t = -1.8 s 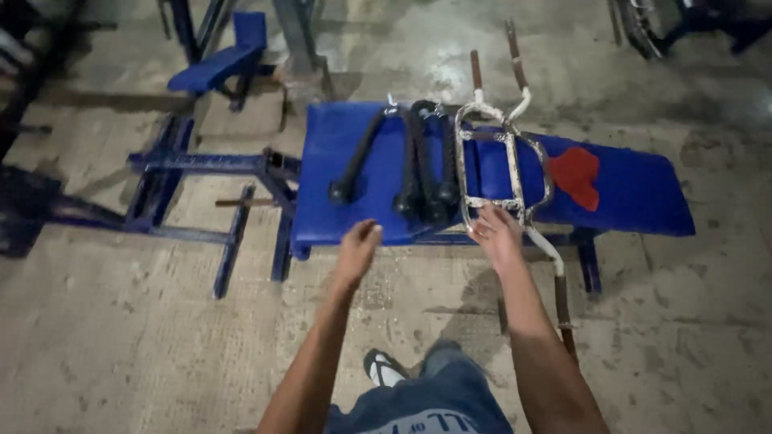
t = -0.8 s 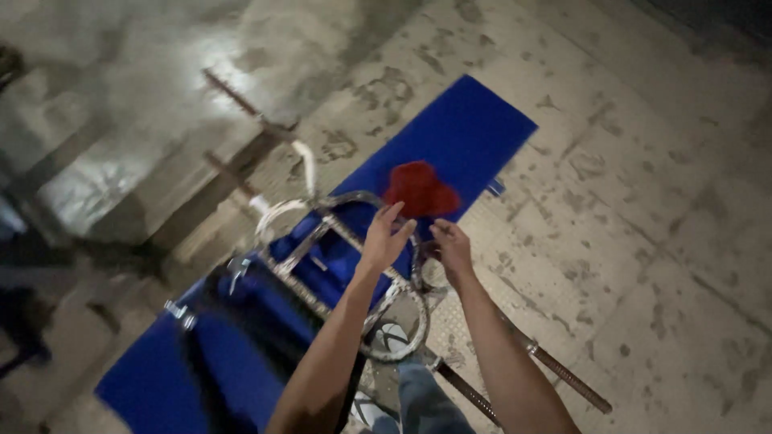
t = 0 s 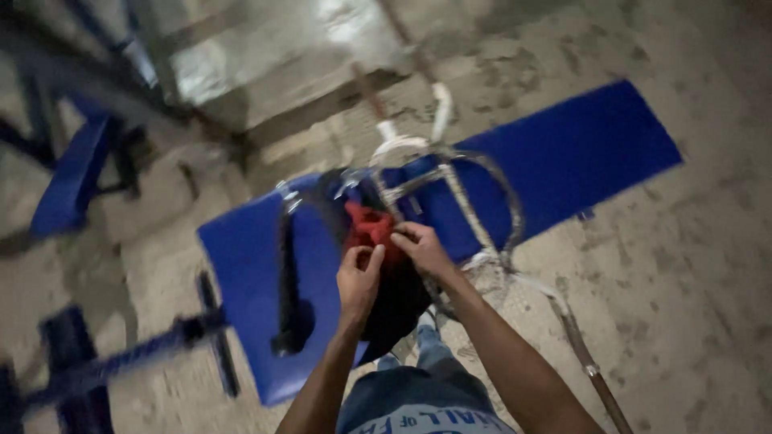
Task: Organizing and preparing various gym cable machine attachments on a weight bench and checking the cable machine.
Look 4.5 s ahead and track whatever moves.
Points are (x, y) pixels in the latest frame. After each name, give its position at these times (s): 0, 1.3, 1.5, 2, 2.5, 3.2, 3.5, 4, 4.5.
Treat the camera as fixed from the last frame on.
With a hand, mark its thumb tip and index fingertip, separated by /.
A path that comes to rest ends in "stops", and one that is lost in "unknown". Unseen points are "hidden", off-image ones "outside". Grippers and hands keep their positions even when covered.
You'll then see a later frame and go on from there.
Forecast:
red cloth: (373, 231) (337, 281) (319, 273) (329, 256) (377, 258) (339, 255) (338, 254) (382, 239) (380, 273)
black tricep rope: (338, 182) (338, 182) (338, 182) (330, 194) (340, 212) (333, 199) (340, 172) (342, 146) (394, 161)
left hand: (378, 249)/(377, 258) (334, 285)/(331, 277) (286, 271)/(292, 269) (334, 262)/(345, 250) (356, 230)/(368, 234) (325, 214)/(332, 220) (324, 214)/(336, 218) (381, 234)/(387, 230) (388, 293)/(387, 270)
right hand: (397, 237)/(394, 234) (337, 257)/(347, 252) (337, 256)/(341, 259) (356, 242)/(347, 254) (382, 279)/(374, 305) (391, 268)/(377, 291) (405, 279)/(365, 308) (405, 249)/(397, 284) (442, 220)/(412, 240)

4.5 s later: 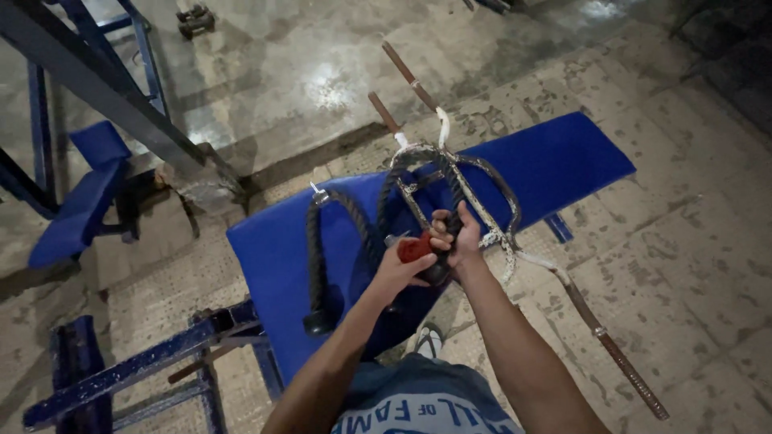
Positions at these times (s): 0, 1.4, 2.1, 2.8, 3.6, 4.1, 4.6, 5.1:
red cloth: (415, 250) (350, 253) (347, 263) hidden hidden hidden hidden hidden
black tricep rope: (420, 154) (398, 171) (507, 224) outside outside outside hidden hidden
left hand: (429, 256)/(423, 242) (354, 259)/(338, 245) (427, 256)/(404, 244) (732, 422)/(762, 369) outside outside outside outside
right hand: (465, 198)/(442, 215) (398, 261)/(400, 269) (485, 295)/(464, 301) outside outside outside outside outside

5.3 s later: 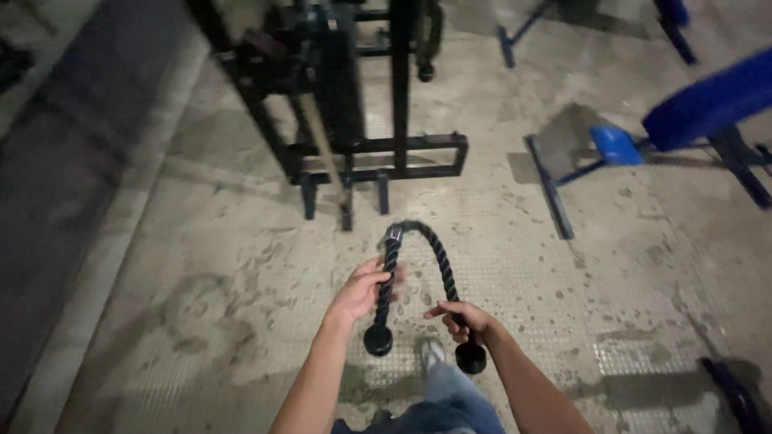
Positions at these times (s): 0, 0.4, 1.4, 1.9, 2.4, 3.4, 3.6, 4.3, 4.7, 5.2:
black tricep rope: (411, 225) (410, 200) (467, 200) (455, 128) (450, 107) (463, 113) (461, 110) (428, 89) (428, 89) hidden
left hand: (389, 269)/(393, 260) (390, 231)/(397, 234) (462, 222)/(447, 211) (452, 146)/(431, 137) (431, 136)/(416, 138) (443, 138)/(424, 130) (438, 133)/(417, 120) (414, 146)/(382, 128) (349, 207)/(300, 209) outside
right hand: (440, 298)/(428, 318) (438, 276)/(430, 288) (471, 232)/(468, 232) (456, 167)/(454, 159) (449, 150)/(442, 144) (431, 144)/(421, 138) (428, 142)/(419, 136) (435, 125)/(430, 124) (405, 190)/(402, 194) (269, 348)/(257, 343)

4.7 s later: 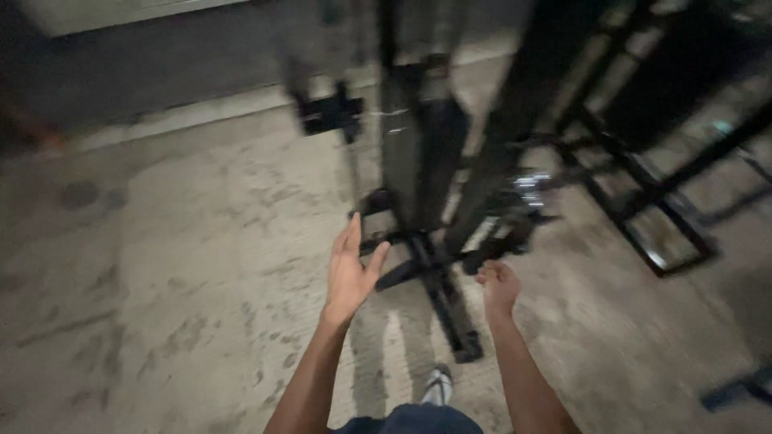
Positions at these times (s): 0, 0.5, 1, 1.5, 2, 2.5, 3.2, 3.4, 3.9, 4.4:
left hand: (387, 244)/(355, 212) (174, 342)/(130, 342) outside outside outside unknown
right hand: (493, 262)/(489, 262) (277, 281)/(277, 271) (86, 399)/(88, 396) outside outside outside unknown

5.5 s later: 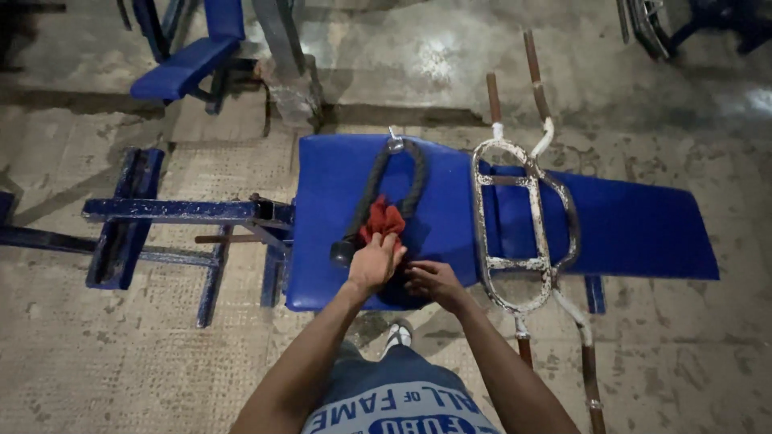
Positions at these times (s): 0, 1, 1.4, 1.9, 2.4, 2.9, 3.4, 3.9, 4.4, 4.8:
red cloth: (382, 224) (384, 237) (388, 239) (384, 234) (391, 239) (396, 246) (374, 227) (334, 223) (357, 225) (376, 235)
left hand: (403, 252)/(393, 235) (397, 282)/(399, 259) (413, 283)/(420, 264) (398, 257)/(393, 248) (411, 267)/(392, 237) (419, 281)/(432, 257) (368, 258)/(370, 235) (328, 231)/(315, 232) (356, 253)/(353, 225) (367, 247)/(366, 242)
right hand: (413, 269)/(408, 264) (418, 267)/(411, 265) (419, 267)/(412, 269) (421, 268)/(414, 266) (423, 266)/(415, 269) (425, 277)/(419, 280) (392, 275)/(390, 280) (357, 257)/(353, 263) (372, 250)/(360, 257) (388, 262)/(375, 273)

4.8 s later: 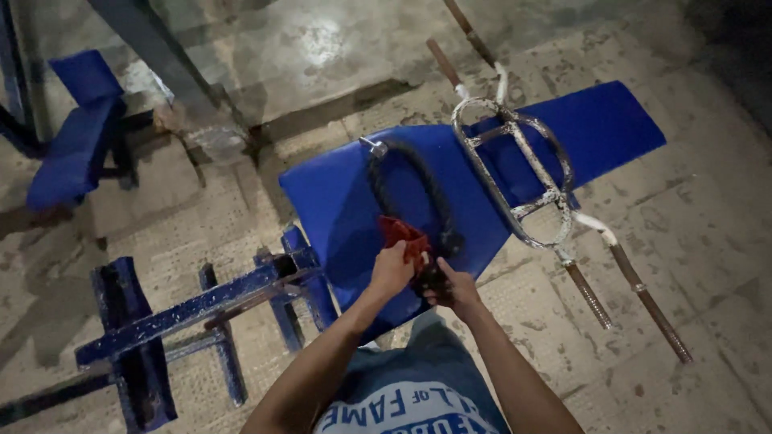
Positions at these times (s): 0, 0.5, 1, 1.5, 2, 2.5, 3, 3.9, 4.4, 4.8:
red cloth: (405, 239) (443, 217) (438, 192) (409, 190) (392, 198) (413, 222) (569, 338) outside outside outside
black tricep rope: (382, 148) (375, 150) (373, 144) (384, 154) (404, 169) (428, 199) (599, 333) outside outside outside
left hand: (411, 255)/(406, 251) (463, 251)/(464, 226) (433, 187)/(422, 180) (422, 205)/(394, 198) (399, 210)/(394, 201) (419, 234)/(417, 224) (566, 352)/(567, 335) outside outside outside
right hand: (441, 259)/(430, 274) (453, 256)/(449, 271) (460, 216)/(479, 224) (445, 221)/(457, 222) (453, 263)/(462, 266) (449, 256)/(464, 254) (575, 406)/(572, 407) outside outside outside

